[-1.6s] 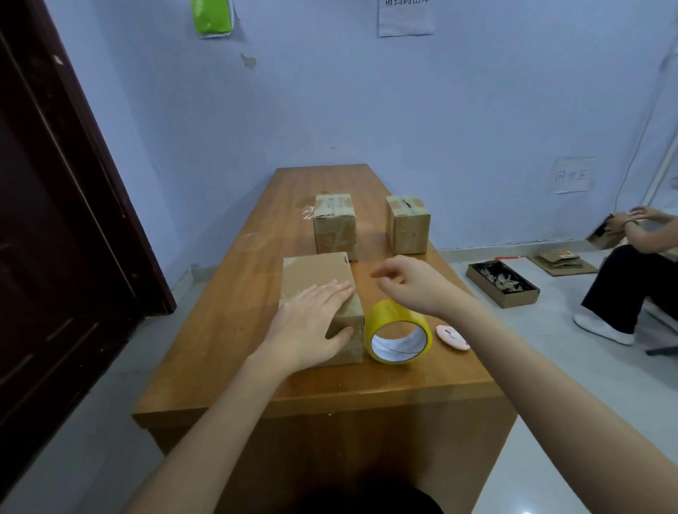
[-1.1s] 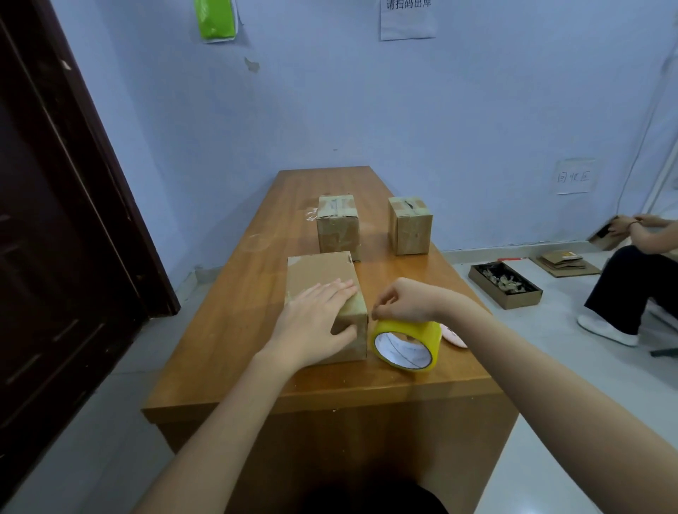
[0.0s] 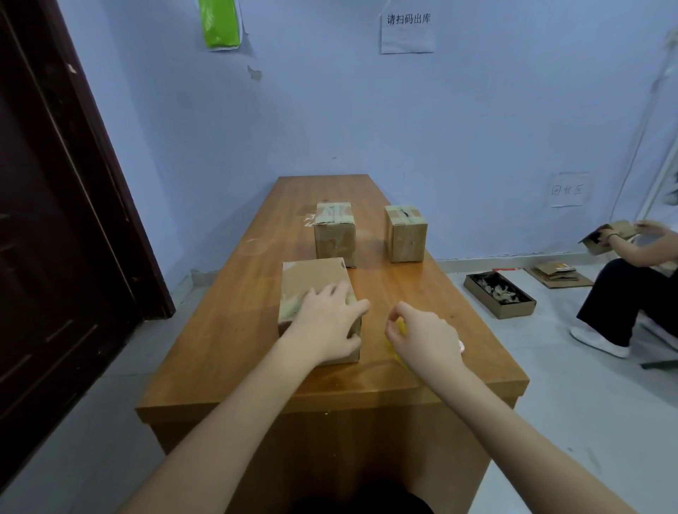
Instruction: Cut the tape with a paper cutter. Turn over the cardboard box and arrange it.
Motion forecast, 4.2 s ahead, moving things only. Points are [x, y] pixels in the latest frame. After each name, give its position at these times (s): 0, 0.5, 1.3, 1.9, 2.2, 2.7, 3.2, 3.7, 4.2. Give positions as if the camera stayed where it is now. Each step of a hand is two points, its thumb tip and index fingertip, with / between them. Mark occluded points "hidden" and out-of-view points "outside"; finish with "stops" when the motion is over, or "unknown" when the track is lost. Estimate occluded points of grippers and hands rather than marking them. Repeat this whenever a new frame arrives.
brown cardboard box with a small hole: [319, 304] [316, 305] [318, 309] [303, 304] [311, 312] [317, 316] [329, 315] [314, 306] [298, 336]
yellow tape roll: [403, 339] [418, 341] [411, 348] stops
left hand: [361, 329]/[364, 300] [354, 329]/[370, 307] [311, 330]/[311, 288] [300, 286]/[283, 266] [350, 324]/[327, 273] [299, 293]/[301, 302] [342, 301]/[315, 279] [296, 284]/[286, 288] [297, 296]/[277, 308]
right hand: [390, 312]/[392, 314] [379, 328]/[375, 310] [344, 317]/[361, 285] [330, 311]/[331, 315] [338, 292]/[331, 302] [335, 290]/[337, 290] [298, 277]/[341, 283] [333, 270]/[334, 298] [321, 311]/[330, 330]

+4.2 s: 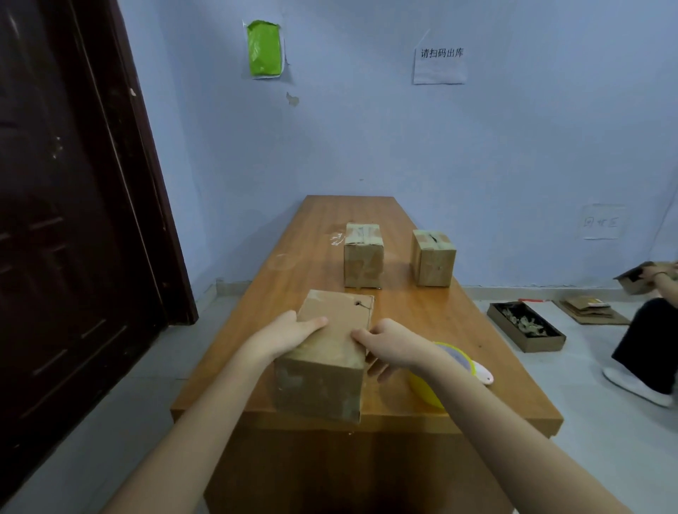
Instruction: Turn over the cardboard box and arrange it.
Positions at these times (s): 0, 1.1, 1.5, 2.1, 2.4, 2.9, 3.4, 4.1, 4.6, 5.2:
brown cardboard box with a small hole: [327, 353] [326, 343] [352, 339] [360, 341] [362, 345] [366, 348] [369, 352] [365, 348] stops
yellow tape roll: [444, 375] [444, 375] [444, 375] [444, 375] [444, 375] [444, 375] [444, 375] [444, 375] [444, 375] [460, 338]
left hand: [329, 313]/[308, 324] [269, 322]/[307, 298] [307, 304]/[348, 292] [321, 336]/[332, 318] [330, 346]/[339, 329] [340, 352]/[347, 336] [338, 349]/[339, 344] [333, 348]/[342, 327] [330, 354]/[332, 319] [340, 340]/[329, 295]
right hand: [352, 330]/[358, 349] [354, 312]/[357, 311] [379, 336]/[383, 325] [347, 352]/[334, 343] [353, 358]/[336, 351] [345, 349]/[346, 342] [346, 347]/[345, 348] [363, 364]/[346, 346] [404, 367]/[402, 306] [450, 366]/[465, 303]

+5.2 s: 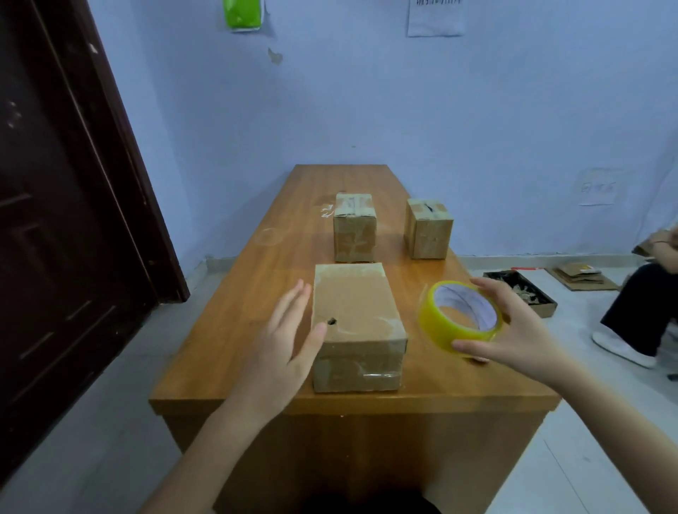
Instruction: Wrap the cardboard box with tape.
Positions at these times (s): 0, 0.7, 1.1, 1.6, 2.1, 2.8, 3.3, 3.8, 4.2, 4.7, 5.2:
yellow tape roll: [460, 317] [461, 318] [396, 283] [370, 281] [369, 267] [375, 288] [371, 291] [373, 292] [375, 292] [426, 299] [436, 314]
left hand: [327, 325]/[314, 274] [406, 292]/[407, 291] [343, 252]/[352, 274] [318, 269]/[320, 301] [319, 278]/[325, 294] [273, 285]/[277, 312] [288, 308]/[289, 337] [289, 321]/[288, 329] [361, 340]/[325, 296] [366, 339]/[333, 294] [361, 340]/[327, 314]
right hand: [449, 348]/[465, 278] [473, 359]/[461, 258] [408, 273]/[404, 259] [387, 279]/[386, 281] [355, 278]/[361, 275] [405, 280]/[409, 273] [404, 275]/[405, 267] [402, 285]/[401, 279] [388, 298]/[396, 284] [448, 294]/[444, 289] [443, 319]/[439, 313]

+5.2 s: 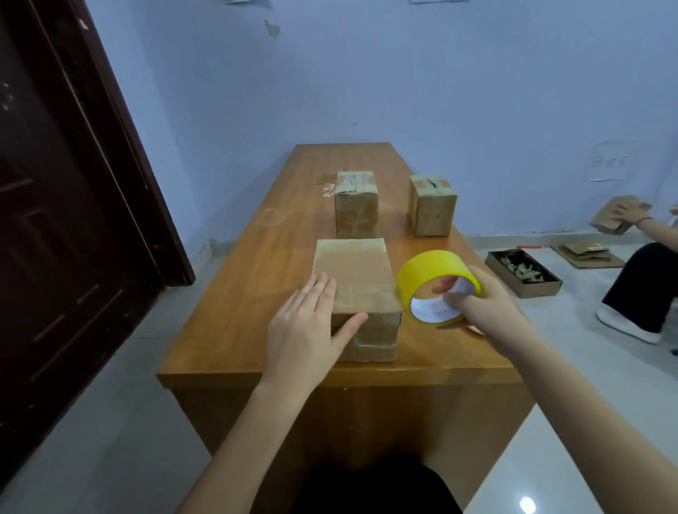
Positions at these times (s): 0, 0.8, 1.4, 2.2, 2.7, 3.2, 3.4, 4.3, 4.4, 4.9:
brown cardboard box with a small hole: [356, 298] [346, 296] [347, 292] [341, 306] [339, 303] [338, 300] [339, 297] [338, 295] [339, 295] [336, 288]
yellow tape roll: [438, 288] [433, 303] [429, 293] [363, 252] [351, 248] [346, 240] [401, 252] [417, 297] stops
left hand: [362, 313]/[328, 289] [399, 328]/[390, 278] [397, 297]/[388, 248] [324, 303]/[316, 271] [344, 299]/[320, 271] [343, 295]/[322, 264] [343, 311]/[317, 283] [350, 290]/[328, 251] [360, 285]/[337, 236] [384, 306]/[388, 254]
right hand: [444, 293]/[441, 287] [423, 314]/[429, 310] [427, 304]/[430, 296] [378, 249]/[372, 243] [375, 247]/[375, 247] [372, 225]/[360, 226] [425, 248]/[417, 245] [416, 308]/[415, 310] [416, 306]/[416, 308] [411, 310]/[411, 311]

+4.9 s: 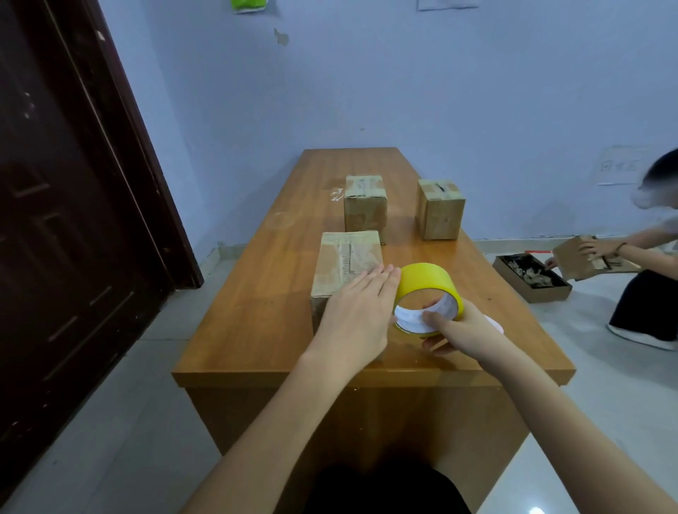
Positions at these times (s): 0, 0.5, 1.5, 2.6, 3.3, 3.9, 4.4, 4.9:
brown cardboard box with a small hole: [349, 289] [351, 284] [317, 315] [329, 299] [337, 295] [338, 291] [342, 290] [336, 288]
yellow tape roll: [427, 300] [429, 278] [282, 273] [347, 252] [395, 260] [430, 292] [417, 290] [417, 290]
left hand: [395, 308]/[399, 256] [401, 291]/[395, 233] [304, 320]/[275, 312] [324, 316]/[303, 283] [324, 323]/[310, 286] [328, 310]/[321, 280] [339, 306]/[325, 293] [334, 308]/[323, 266]
right hand: [421, 312]/[421, 313] [424, 288]/[426, 281] [312, 271]/[325, 260] [371, 251]/[380, 239] [429, 260]/[394, 242] [441, 295]/[414, 273] [391, 291]/[381, 235] [352, 293]/[353, 258]

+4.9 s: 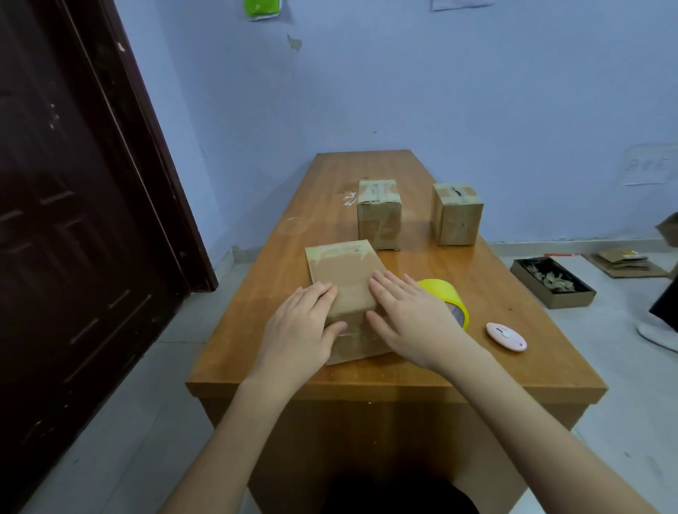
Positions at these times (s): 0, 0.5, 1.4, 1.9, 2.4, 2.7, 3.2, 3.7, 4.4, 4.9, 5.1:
brown cardboard box with a small hole: [350, 299] [354, 297] [370, 292] [358, 305] [355, 304] [355, 303] [358, 302] [359, 301] [360, 296] stops
yellow tape roll: [442, 305] [442, 305] [431, 263] [366, 259] [339, 245] [322, 234] [380, 231] [410, 256] [454, 275] [434, 311] [430, 310]
left hand: [348, 319]/[336, 276] [380, 317]/[355, 271] [395, 292]/[352, 245] [358, 296]/[324, 254] [357, 293]/[337, 261] [359, 293]/[337, 266] [355, 293]/[336, 253] [363, 289]/[340, 242] [385, 327]/[361, 291] [408, 314]/[402, 247] [395, 312]/[397, 261]
right hand: [366, 304]/[367, 267] [375, 318]/[368, 276] [430, 267]/[435, 262] [384, 253]/[386, 241] [366, 223]/[350, 207] [345, 198]/[319, 187] [404, 215]/[384, 199] [422, 258]/[409, 217] [464, 270]/[466, 270] [426, 316]/[434, 320] [428, 313]/[433, 317]

